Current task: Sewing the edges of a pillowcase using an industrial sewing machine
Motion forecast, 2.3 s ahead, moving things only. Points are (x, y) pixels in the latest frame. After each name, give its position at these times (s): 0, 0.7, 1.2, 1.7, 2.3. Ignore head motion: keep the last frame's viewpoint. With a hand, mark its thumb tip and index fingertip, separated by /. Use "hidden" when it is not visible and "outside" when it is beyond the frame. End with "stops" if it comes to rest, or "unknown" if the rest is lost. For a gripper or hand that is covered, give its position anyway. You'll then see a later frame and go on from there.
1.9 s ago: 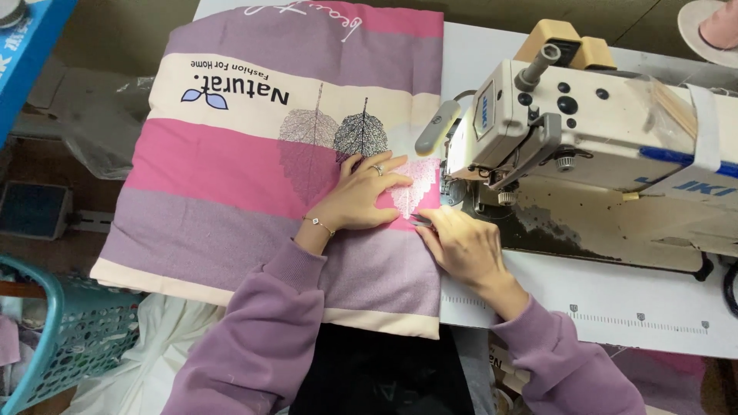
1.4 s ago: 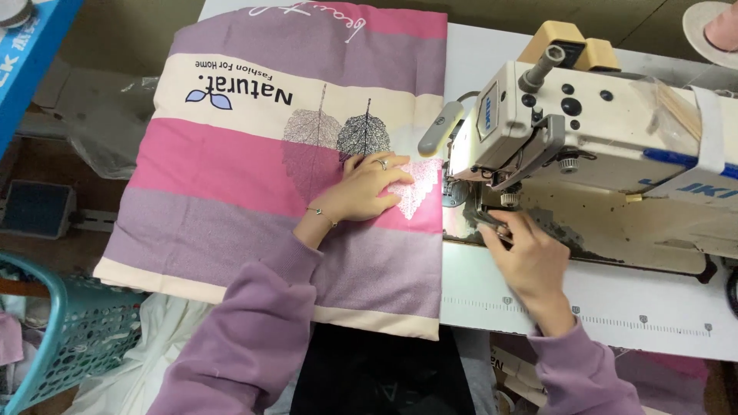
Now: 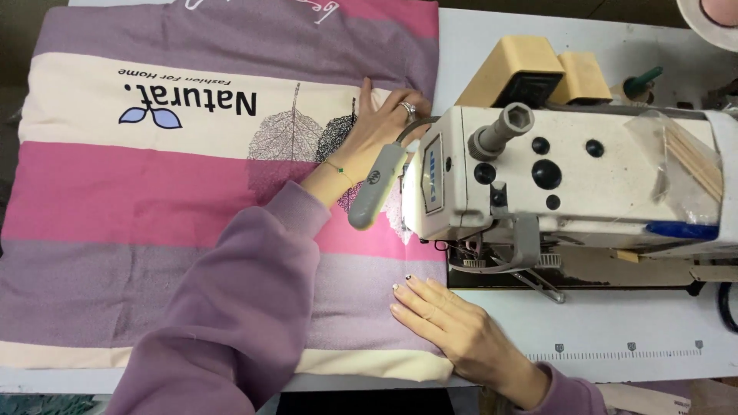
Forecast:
left hand: (427, 139)/(423, 125) (436, 122)/(425, 123) (431, 129)/(427, 118) (411, 141)/(431, 118) (352, 324)/(335, 332)
right hand: (427, 330)/(395, 311) (428, 321)/(395, 302) (430, 321)/(396, 303) (428, 331)/(397, 306) (430, 375)/(409, 350)

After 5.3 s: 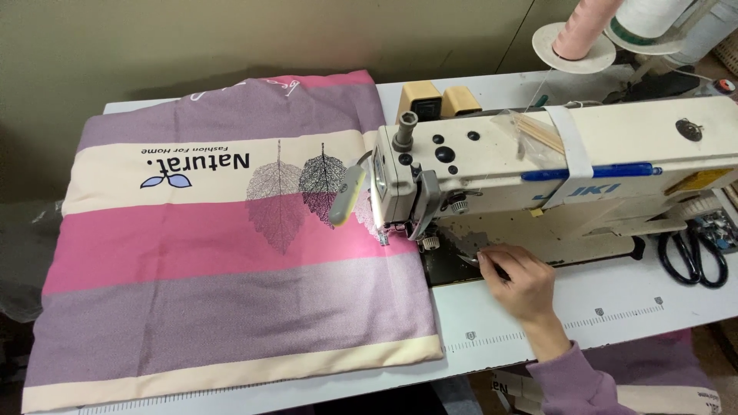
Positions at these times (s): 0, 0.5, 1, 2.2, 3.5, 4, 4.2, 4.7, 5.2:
pink, purple and cream striped pillowcase: (236, 231) (236, 231) (224, 236) (228, 197) (200, 240) outside (240, 414) outside (247, 410)
right hand: (478, 252)/(483, 260) (474, 251)/(484, 259) (396, 379)/(393, 347) (385, 328)/(384, 301) (249, 392)/(234, 349) outside outside outside (511, 278)/(498, 262)

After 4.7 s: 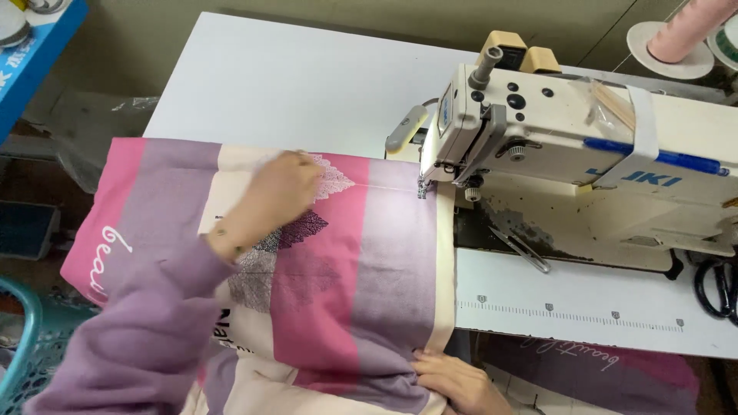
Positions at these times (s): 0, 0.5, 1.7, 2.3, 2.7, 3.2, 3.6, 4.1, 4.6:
metal thread snips: (521, 249) (530, 239) (425, 238) (445, 239) (383, 196) (378, 193) (377, 196) (394, 216) (573, 269)
left hand: (303, 180)/(306, 184) (382, 178)/(375, 181) (357, 144)/(356, 153) (372, 160)/(369, 166) (351, 138)/(353, 144) (350, 139)/(353, 144) (347, 137)/(351, 142) (313, 113)/(315, 110) (213, 213)/(191, 177)
right hand: (438, 410)/(416, 381) (541, 252)/(533, 233) (431, 245)/(414, 230) (437, 207)/(407, 222) (362, 190)/(374, 186) (357, 186)/(370, 182) (355, 186)/(367, 184) (370, 204)/(382, 198) (397, 395)/(389, 371)

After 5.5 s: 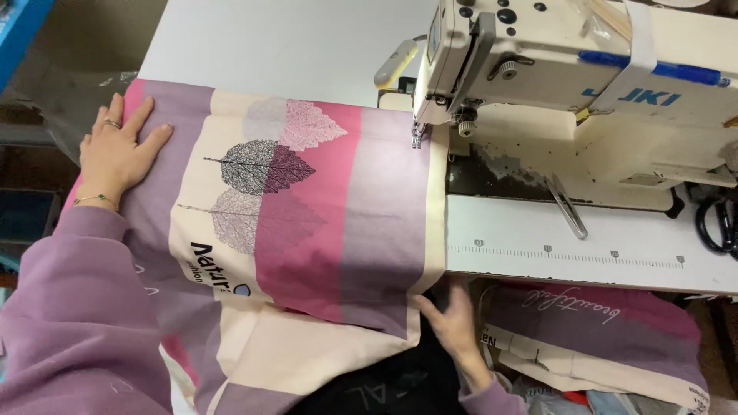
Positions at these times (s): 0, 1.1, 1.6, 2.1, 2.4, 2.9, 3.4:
pink, purple and cream striped pillowcase: (259, 277) (268, 230) (276, 198) (281, 155) (278, 153) (279, 126) (282, 181)
left hand: (167, 125)/(150, 99) (416, 108)/(409, 97) (425, 83)/(411, 83) (442, 34)/(421, 34) (441, 11)/(422, 10) outside (172, 142)/(144, 114)

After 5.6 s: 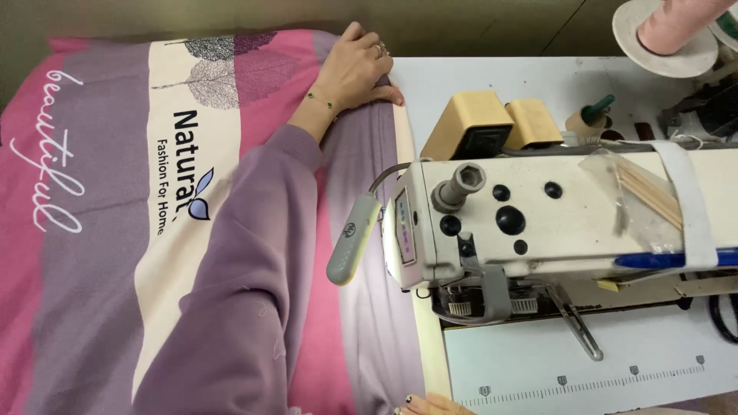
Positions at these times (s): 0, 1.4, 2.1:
pink, purple and cream striped pillowcase: (219, 248) (198, 281) (209, 204)
left hand: (409, 104)/(377, 68) (404, 219)/(404, 185) (407, 163)/(377, 115)
right hand: outside/(406, 414) outside (387, 378)/(392, 338)

